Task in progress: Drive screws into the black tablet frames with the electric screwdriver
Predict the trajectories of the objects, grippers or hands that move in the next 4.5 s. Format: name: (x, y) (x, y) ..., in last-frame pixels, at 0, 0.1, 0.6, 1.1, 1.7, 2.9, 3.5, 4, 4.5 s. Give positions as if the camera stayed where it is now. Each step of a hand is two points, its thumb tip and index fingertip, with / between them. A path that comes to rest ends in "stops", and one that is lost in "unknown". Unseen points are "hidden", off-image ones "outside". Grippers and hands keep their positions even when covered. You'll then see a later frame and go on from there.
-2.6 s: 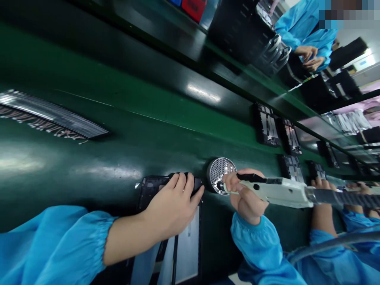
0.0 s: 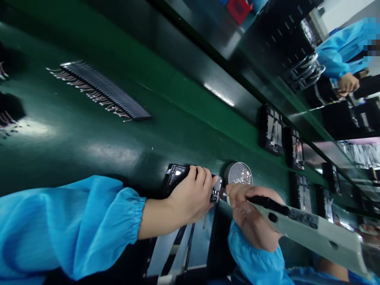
white electric screwdriver: (300, 226) (300, 227) (300, 229) (354, 229) (322, 186) (322, 202) (295, 195) (291, 194) (364, 241)
black tablet frame: (183, 228) (182, 229) (186, 228) (199, 142) (208, 82) stops
small black wired component: hidden hidden hidden hidden hidden hidden hidden (154, 122) (200, 146)
right hand: (245, 201)/(251, 196) (244, 201)/(250, 197) (242, 201)/(251, 195) (292, 203)/(311, 188) (304, 177)/(309, 170) (287, 189)/(297, 183) (262, 186)/(268, 180) (257, 185)/(265, 181) (307, 211)/(326, 205)

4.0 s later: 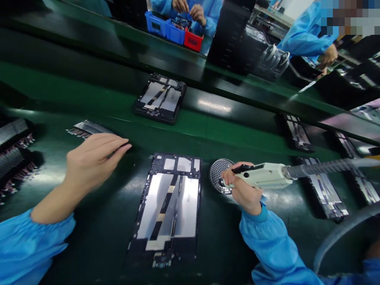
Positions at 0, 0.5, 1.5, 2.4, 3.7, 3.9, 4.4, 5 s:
white electric screwdriver: (261, 176) (321, 201) (310, 186) (242, 176) (258, 180) (270, 181) (261, 177) (265, 181)
black tablet frame: (167, 208) (167, 208) (167, 208) (171, 227) (173, 229) stops
small black wired component: (127, 144) (171, 154) hidden hidden hidden hidden hidden hidden
left hand: (128, 145)/(127, 144) (168, 156)/(170, 148) (196, 179)/(198, 164) (201, 205)/(201, 183) (201, 204)/(201, 183) (199, 203)/(199, 184) (200, 203)/(200, 184) (199, 203)/(199, 180)
right hand: (231, 176)/(235, 169) (266, 186)/(278, 175) (263, 177)/(274, 166) (212, 174)/(211, 163) (231, 178)/(230, 164) (240, 177)/(242, 166) (233, 172)/(235, 165) (238, 176)/(239, 165)

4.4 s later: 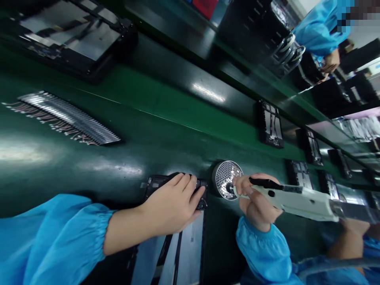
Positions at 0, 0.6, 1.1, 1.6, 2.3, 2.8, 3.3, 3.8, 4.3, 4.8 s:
white electric screwdriver: (291, 199) (297, 207) (288, 252) (275, 241) (275, 244) (276, 236) (359, 219) (320, 180) (323, 180) (317, 188)
black tablet frame: (172, 237) (172, 237) (170, 243) (169, 244) (173, 242) (172, 243) (173, 112) (149, 71) stops
black tablet frame: (271, 123) (271, 123) (271, 123) (271, 123) (271, 123) (271, 123) (271, 123) (234, 111) (229, 108) (177, 226)
left hand: (202, 210)/(202, 187) (202, 209)/(201, 183) (202, 210)/(202, 182) (203, 210)/(202, 183) (203, 211)/(202, 183) outside/(199, 265) (175, 156)/(189, 143) (225, 132)/(228, 121) (217, 118)/(228, 113) (148, 243)/(162, 222)
right hand: (250, 185)/(256, 179) (256, 191)/(263, 180) (224, 214)/(229, 207) (221, 210)/(224, 202) (216, 212)/(221, 209) (218, 210)/(225, 204) (308, 195)/(324, 184) (302, 171)/(306, 162) (310, 176)/(307, 163) (288, 175)/(292, 170)

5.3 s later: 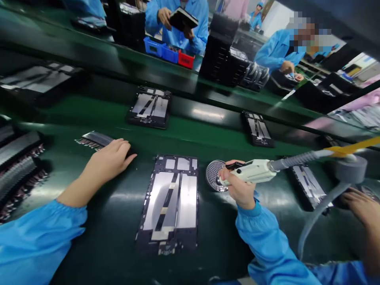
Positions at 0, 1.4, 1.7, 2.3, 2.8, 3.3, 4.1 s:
white electric screwdriver: (249, 172) (292, 169) (278, 164) (272, 164) (269, 163) (262, 166) (230, 165)
black tablet frame: (170, 203) (170, 203) (170, 203) (170, 203) (170, 203) (170, 203) (169, 216)
small black wired component: hidden hidden (158, 146) (193, 161) hidden hidden hidden
left hand: (134, 154)/(129, 149) (130, 154)/(132, 153) (159, 147)/(156, 144) (193, 162)/(195, 164) (196, 175)/(198, 168) (196, 198)/(197, 182) (200, 200)/(198, 181)
right hand: (225, 172)/(229, 167) (250, 167)/(258, 155) (243, 163)/(249, 155) (242, 161)/(246, 154) (238, 160)/(243, 154) (232, 165)/(236, 155) (206, 169)/(205, 158)

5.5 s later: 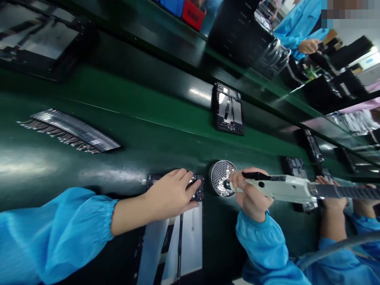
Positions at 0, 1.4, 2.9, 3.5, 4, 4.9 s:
white electric screwdriver: (276, 188) (263, 211) (296, 200) (338, 195) (317, 181) hidden
black tablet frame: (172, 236) (171, 236) (168, 252) (183, 261) outside hidden
black tablet frame: (229, 108) (229, 108) (229, 108) (229, 108) (229, 108) (200, 98)
left hand: (195, 202)/(198, 180) (200, 205)/(199, 182) (195, 202)/(198, 183) (161, 262)/(179, 237) (64, 283)/(129, 247) (177, 117)/(179, 105)
right hand: (241, 181)/(247, 172) (215, 196)/(219, 186) (240, 189)/(252, 172) (289, 179)/(302, 167) (283, 169)/(296, 160) unknown

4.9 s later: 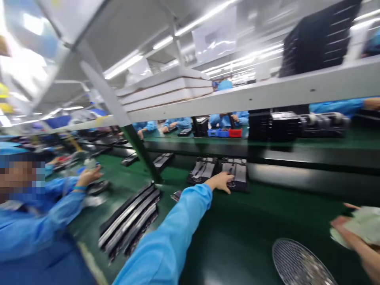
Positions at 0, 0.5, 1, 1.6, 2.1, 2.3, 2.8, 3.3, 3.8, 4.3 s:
white electric screwdriver: hidden hidden hidden outside outside outside outside (324, 245) (321, 243) (320, 245)
black tablet frame: (235, 173) (224, 183) (226, 270) stops
left hand: (231, 187)/(232, 179) (215, 200)/(219, 190) (200, 217)/(198, 213) (199, 203)/(197, 205) (249, 217)/(252, 217) (252, 220)/(254, 226) (252, 242)/(257, 228) outside/(260, 258) stops

